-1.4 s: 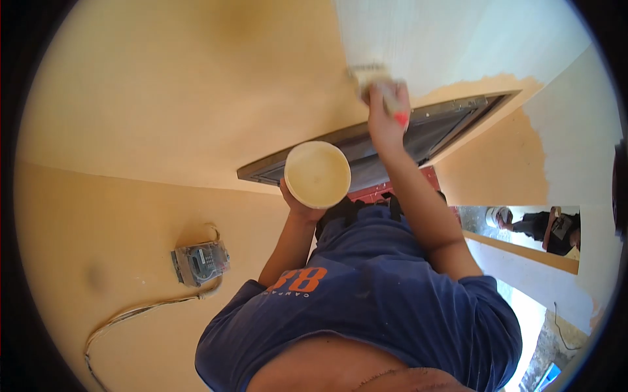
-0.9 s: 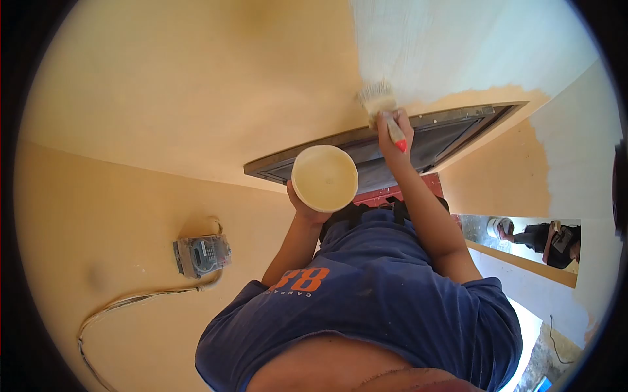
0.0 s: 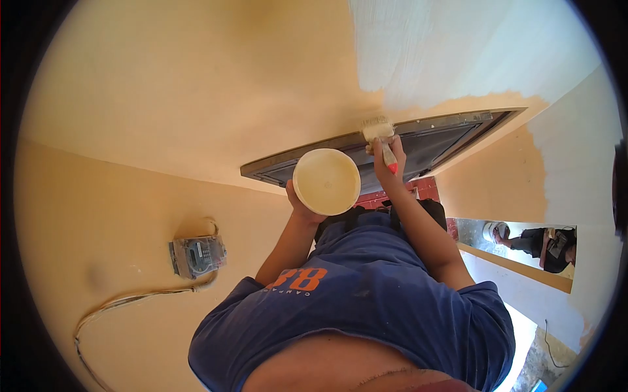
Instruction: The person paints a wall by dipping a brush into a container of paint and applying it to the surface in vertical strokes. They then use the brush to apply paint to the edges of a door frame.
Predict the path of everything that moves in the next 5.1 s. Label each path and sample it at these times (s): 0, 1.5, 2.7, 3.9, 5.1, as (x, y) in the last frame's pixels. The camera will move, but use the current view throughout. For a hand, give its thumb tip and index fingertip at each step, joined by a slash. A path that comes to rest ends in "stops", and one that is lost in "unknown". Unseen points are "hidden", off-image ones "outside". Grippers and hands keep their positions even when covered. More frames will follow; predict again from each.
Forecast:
paintbrush with red-tipped handle: (382, 140) (379, 139) (393, 116) (381, 123) (405, 87)
left hand: (294, 174)/(320, 157) (291, 176)/(318, 160) (293, 174)/(321, 157) (301, 180)/(329, 167) (301, 174)/(334, 159)
right hand: (376, 135)/(380, 137) (374, 139)/(378, 143) (387, 120)/(390, 121) (374, 125)/(378, 125) (401, 82)/(404, 85)

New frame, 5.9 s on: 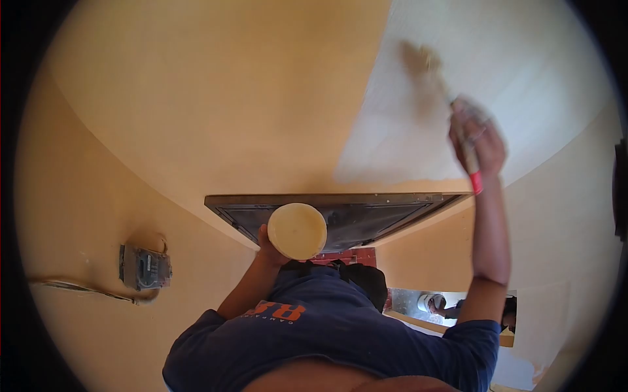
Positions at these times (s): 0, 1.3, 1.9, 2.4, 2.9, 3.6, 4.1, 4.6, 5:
paintbrush with red-tipped handle: (452, 106) (359, 154) (345, 190) (392, 105) (400, 92) hidden hidden hidden hidden
small plastic paint container: (296, 231) (277, 236) (274, 244) (276, 243) (280, 245) (297, 223) hidden hidden hidden
left hand: (258, 223)/(296, 209) (237, 245)/(264, 219) (234, 255)/(259, 227) (238, 251)/(262, 224) (243, 258)/(269, 223) (258, 234)/(286, 205) unknown
right hand: (455, 120)/(458, 102) (369, 170)/(359, 159) (356, 200)/(343, 190) (402, 129)/(395, 120) (409, 111)/(403, 107) unknown

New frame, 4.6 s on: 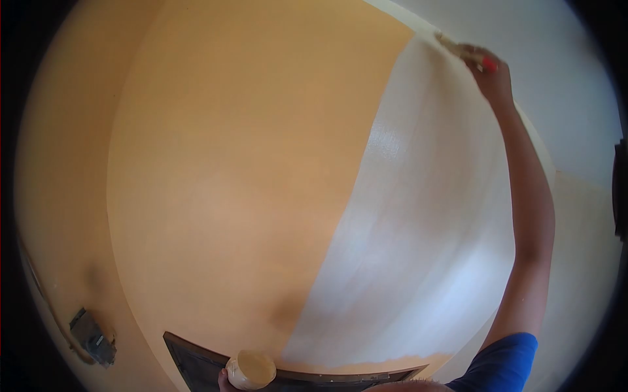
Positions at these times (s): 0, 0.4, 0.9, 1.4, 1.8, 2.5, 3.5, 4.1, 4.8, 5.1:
paintbrush with red-tipped handle: (464, 52) (410, 173) (455, 35) (448, 63) (379, 225) (443, 100) (306, 350) (312, 354) (302, 377) (312, 366)
small plastic paint container: hidden hidden hidden (245, 367) (249, 369) (244, 378) (236, 376) (229, 379) (228, 383) (231, 386)
right hand: (463, 62)/(464, 51) (425, 176)/(415, 163) (454, 40)/(453, 31) (452, 72)/(450, 61) (389, 232)/(377, 226) (435, 105)/(434, 98) (316, 359)/(309, 354) (315, 365)/(311, 360) (308, 383)/(302, 379) (314, 377)/(309, 372)

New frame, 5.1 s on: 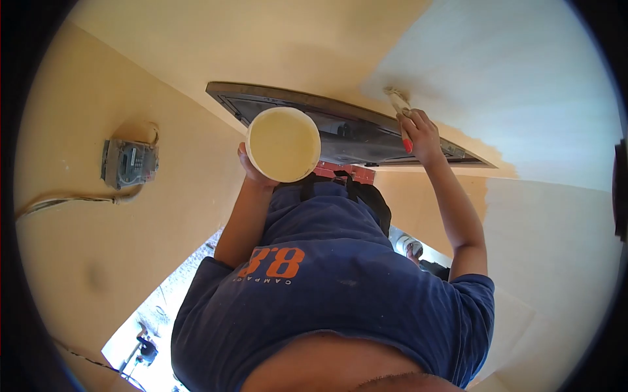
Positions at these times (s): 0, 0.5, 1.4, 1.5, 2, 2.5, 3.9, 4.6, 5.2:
paintbrush with red-tipped handle: (401, 112) (424, 97) (429, 68) (526, 36) (386, 114) (421, 143) (315, 163) (263, 100) (188, 60)
small plastic paint container: (283, 145) (285, 137) (286, 134) (285, 135) (275, 140) (315, 121) (278, 154) (224, 108) (164, 84)
left hand: (248, 137)/(274, 118) (255, 132)/(279, 111) (248, 130)/(281, 109) (246, 131)/(280, 110) (232, 138)/(265, 112) (279, 105)/(318, 95) (245, 155)/(277, 130) (130, 157)/(140, 136) (199, 216)/(197, 212)
right hand: (400, 130)/(396, 120) (431, 114)/(426, 103) (435, 91)/(429, 84) (530, 59)/(526, 48) (389, 128)/(382, 112) (410, 137)/(408, 148) (302, 179)/(299, 167) (250, 117)/(242, 106) (183, 77)/(178, 66)

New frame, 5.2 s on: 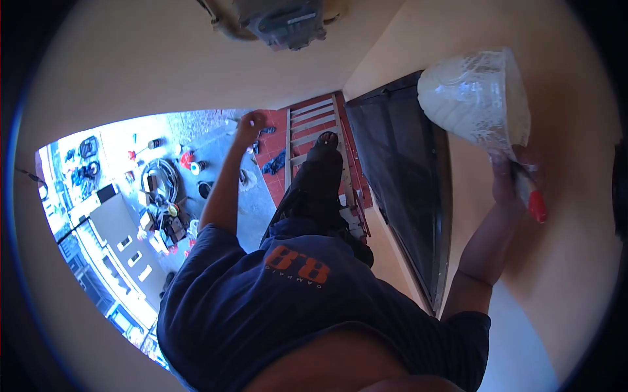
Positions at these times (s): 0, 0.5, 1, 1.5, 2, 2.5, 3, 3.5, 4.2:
paintbrush with red-tipped handle: (522, 181) (460, 188) (411, 254) (420, 289) (419, 321) (417, 318) (421, 312) (429, 320) (422, 318)
small plastic paint container: (476, 103) (420, 125) (413, 227) (422, 271) (425, 304) (429, 287) (430, 277) (431, 291) (421, 306)
left hand: (263, 126)/(264, 119) (307, 209)/(303, 204) (319, 154)/(320, 145) (404, 162)/(409, 139) (445, 147)/(455, 111) (444, 150)/(457, 117) (443, 153)/(458, 117) (443, 152)/(456, 115) (442, 183)/(446, 153)
right hand: (493, 154)/(512, 151) (432, 166)/(447, 169) (401, 251)/(409, 250) (415, 288)/(418, 283) (415, 315)/(415, 316) (417, 303)/(419, 306) (421, 296)/(424, 300) (421, 305)/(424, 312) (418, 314)/(420, 311)

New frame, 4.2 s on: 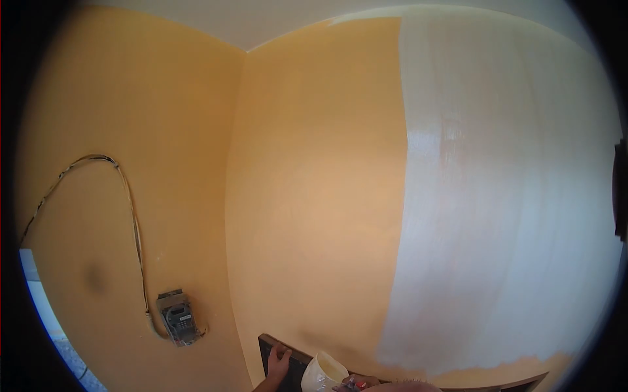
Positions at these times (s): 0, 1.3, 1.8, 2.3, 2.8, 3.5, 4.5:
paintbrush with red-tipped handle: (355, 385) (282, 382) (293, 272) (298, 276) (310, 262) (308, 263) (304, 228)
small plastic paint container: (324, 374) outside (202, 382) (188, 385) (173, 358) (191, 325) (223, 309)
left hand: (292, 353)/(284, 345) (242, 388)/(260, 386) (187, 371)/(206, 370) (172, 369)/(196, 376) (157, 345)/(184, 351) (180, 310)/(205, 315) (213, 295)/(237, 302)
right hand: (339, 384)/(342, 383) (271, 389)/(270, 380) (292, 238)/(282, 247) (295, 246)/(285, 253) (315, 236)/(305, 241) (313, 248)/(312, 252) (303, 222)/(304, 231)

